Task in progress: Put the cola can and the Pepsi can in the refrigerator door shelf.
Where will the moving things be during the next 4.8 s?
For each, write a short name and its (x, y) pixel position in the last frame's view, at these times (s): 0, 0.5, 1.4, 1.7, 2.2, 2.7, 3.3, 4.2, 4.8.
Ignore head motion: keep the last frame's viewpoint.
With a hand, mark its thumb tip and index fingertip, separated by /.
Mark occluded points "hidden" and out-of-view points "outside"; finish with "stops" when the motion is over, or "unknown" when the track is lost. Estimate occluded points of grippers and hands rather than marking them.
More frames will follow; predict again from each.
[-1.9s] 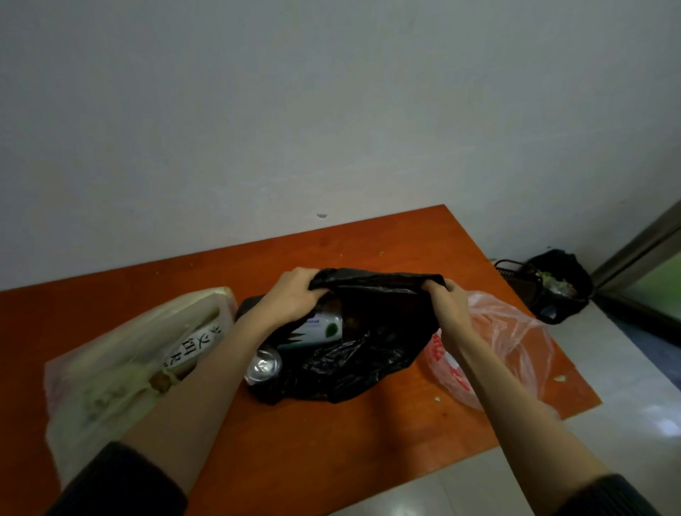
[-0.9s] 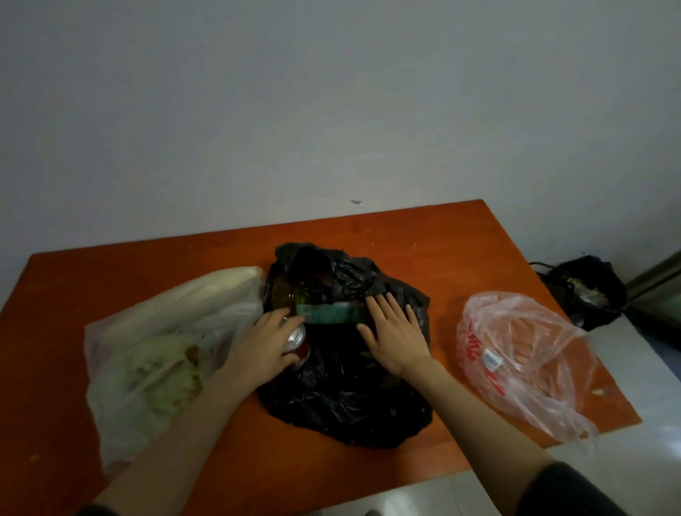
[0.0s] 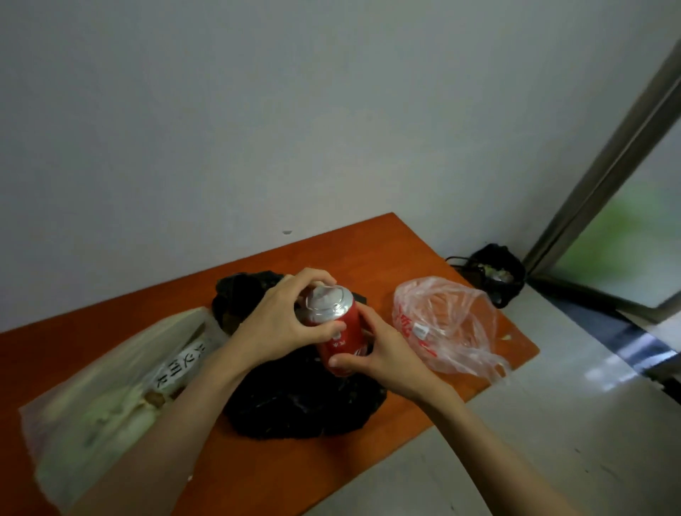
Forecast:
red cola can: (337, 329) outside hidden hidden hidden hidden hidden hidden hidden
left hand: (344, 329)/(339, 285) outside unknown
right hand: (327, 359)/(336, 301) outside unknown

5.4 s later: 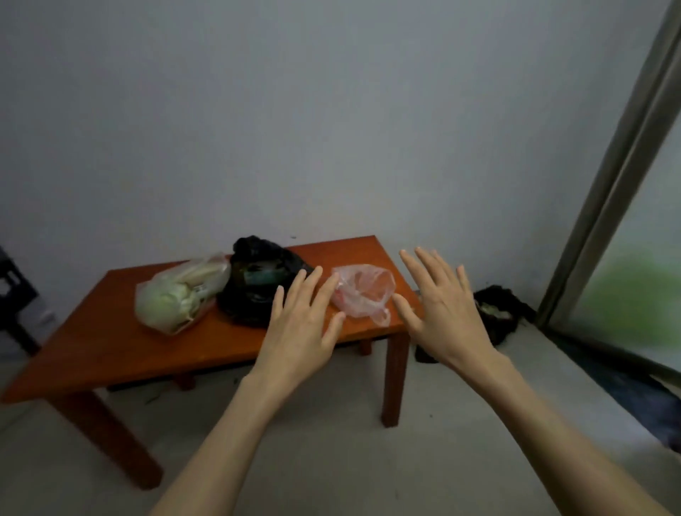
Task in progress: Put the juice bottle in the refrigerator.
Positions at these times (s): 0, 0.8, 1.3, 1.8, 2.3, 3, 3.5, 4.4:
large juice bottle with yellow cap: (266, 277) (266, 277) (266, 277) (267, 272) (269, 275) (267, 272) (268, 277) (265, 249)
black plastic bag: (261, 282) (261, 282) (261, 282) (277, 291) (277, 291) (276, 290) (277, 288) (262, 253)
left hand: (341, 308)/(335, 265) (254, 272)/(257, 262) (261, 267)/(271, 250) (284, 267)/(290, 258) (286, 255)/(290, 261) (291, 266)/(293, 262) (288, 260)/(286, 268) (279, 264)/(281, 240)
right hand: (391, 290)/(401, 246) (283, 260)/(283, 247) (274, 262)/(288, 252) (298, 268)/(308, 265) (313, 266)/(308, 282) (311, 260)/(310, 280) (311, 264)/(308, 273) (290, 233)/(288, 236)

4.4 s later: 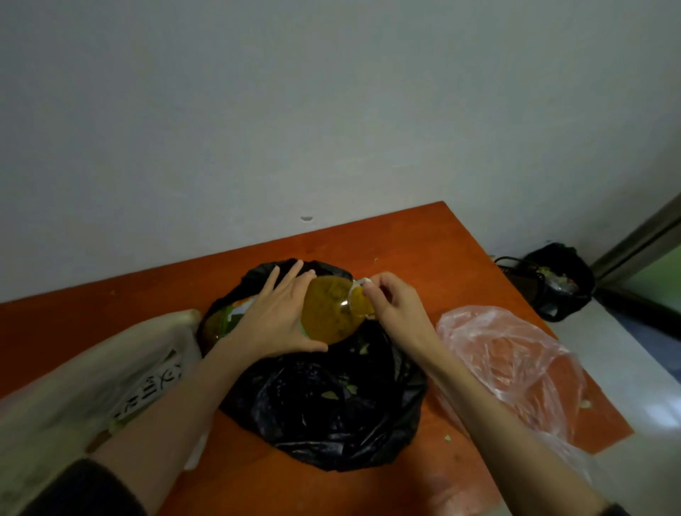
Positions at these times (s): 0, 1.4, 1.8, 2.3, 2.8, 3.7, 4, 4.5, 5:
large juice bottle with yellow cap: (293, 316) (304, 312) (359, 226) hidden hidden hidden hidden hidden hidden
left hand: (334, 350)/(319, 271) (320, 319)/(287, 257) (370, 225)/(340, 150) unknown
right hand: (362, 280)/(363, 297) (301, 356)/(321, 308) (344, 285)/(374, 230) unknown

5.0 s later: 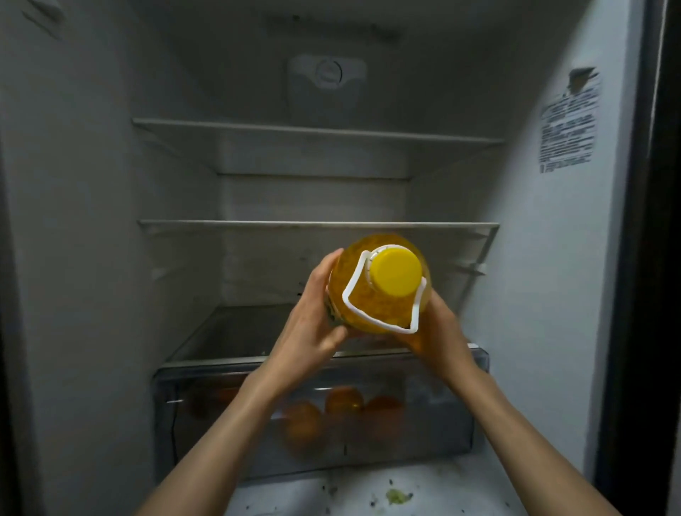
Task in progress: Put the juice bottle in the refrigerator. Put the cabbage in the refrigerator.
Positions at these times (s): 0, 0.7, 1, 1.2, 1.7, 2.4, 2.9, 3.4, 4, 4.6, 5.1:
large juice bottle with yellow cap: (377, 285) (391, 317) (392, 315) (394, 312) (410, 304) (417, 301) (413, 296) (390, 306) (390, 306) hidden hidden
left hand: (367, 324)/(344, 249) (381, 346)/(390, 281) (377, 336)/(394, 282) (369, 330)/(394, 282) (390, 293)/(389, 281) (420, 293)/(405, 277) (412, 294)/(401, 283) (367, 332)/(353, 293) unknown
right hand: (374, 325)/(393, 272) (432, 321)/(421, 306) (426, 323)/(406, 307) (413, 328)/(406, 303) (442, 314)/(436, 301) (440, 322)/(452, 297) (441, 325)/(452, 295) (405, 365)/(413, 318) unknown

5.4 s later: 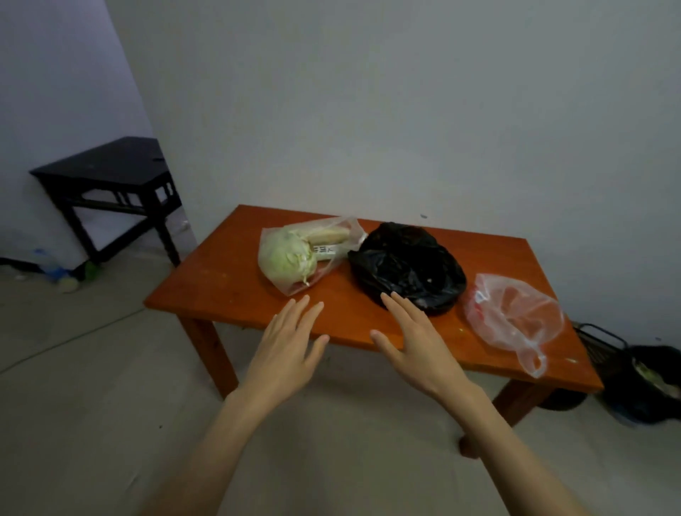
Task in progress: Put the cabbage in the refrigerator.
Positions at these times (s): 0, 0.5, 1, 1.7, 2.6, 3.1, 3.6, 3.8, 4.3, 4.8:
green cabbage: (287, 259) (287, 259) (287, 259) (287, 259) (285, 256) (288, 265) (291, 268) (294, 271) (290, 274) (286, 268)
translucent white plastic bag: (304, 252) (304, 252) (300, 248) (302, 254) (287, 237) stops
left hand: (328, 331)/(321, 294) (296, 250)/(303, 236) (286, 262)/(284, 263) (266, 249)/(272, 231) (273, 242)/(274, 240) (282, 253)/(283, 245) (282, 262)/(290, 254) (290, 266)/(292, 244) (279, 270)/(268, 258) (278, 260)/(271, 252)
right hand: (370, 329)/(383, 287) (319, 258)/(333, 239) (315, 249)/(324, 239) (299, 223)/(308, 214) (287, 240)/(294, 240) (296, 252)/(313, 253) (307, 267)/(325, 263) (313, 265)/(324, 269) (306, 263)/(316, 264) (287, 253)/(311, 259)

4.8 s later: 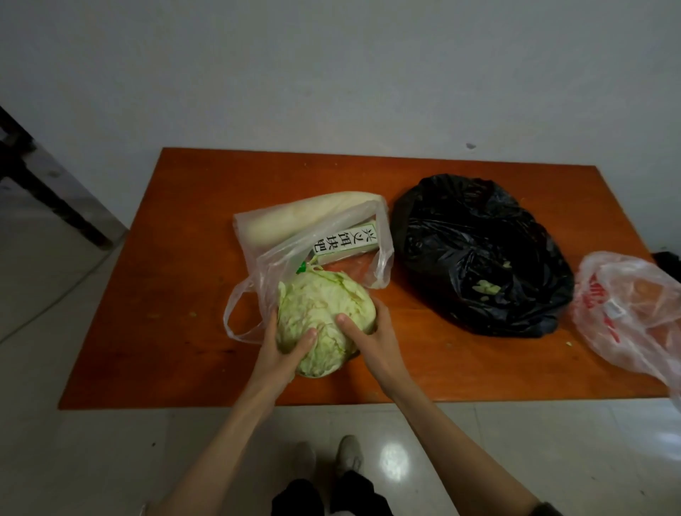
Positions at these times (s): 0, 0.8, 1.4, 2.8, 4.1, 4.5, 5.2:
green cabbage: (323, 320) (663, 400) hidden hidden hidden hidden hidden
left hand: (319, 329)/(286, 290) (665, 495)/(591, 270) unknown
right hand: (336, 317)/(360, 291) outside unknown

